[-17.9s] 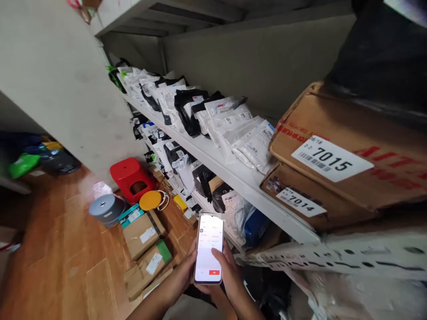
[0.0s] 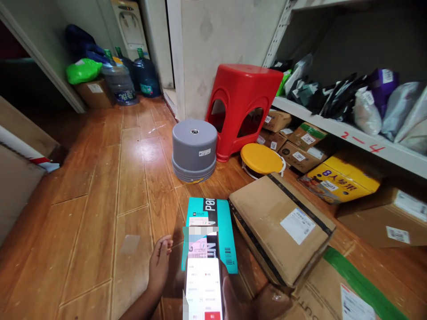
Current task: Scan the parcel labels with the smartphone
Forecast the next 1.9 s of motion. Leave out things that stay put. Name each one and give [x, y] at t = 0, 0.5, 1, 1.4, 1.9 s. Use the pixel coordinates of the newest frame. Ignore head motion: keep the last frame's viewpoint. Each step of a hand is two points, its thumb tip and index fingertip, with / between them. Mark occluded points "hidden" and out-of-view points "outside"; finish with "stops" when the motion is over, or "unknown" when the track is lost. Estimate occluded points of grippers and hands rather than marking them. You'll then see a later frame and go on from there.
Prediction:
smartphone: [203, 276] [205, 284] stops
right hand: [230, 265]/[217, 250] [228, 268]/[214, 253] [222, 272]/[204, 257] unknown

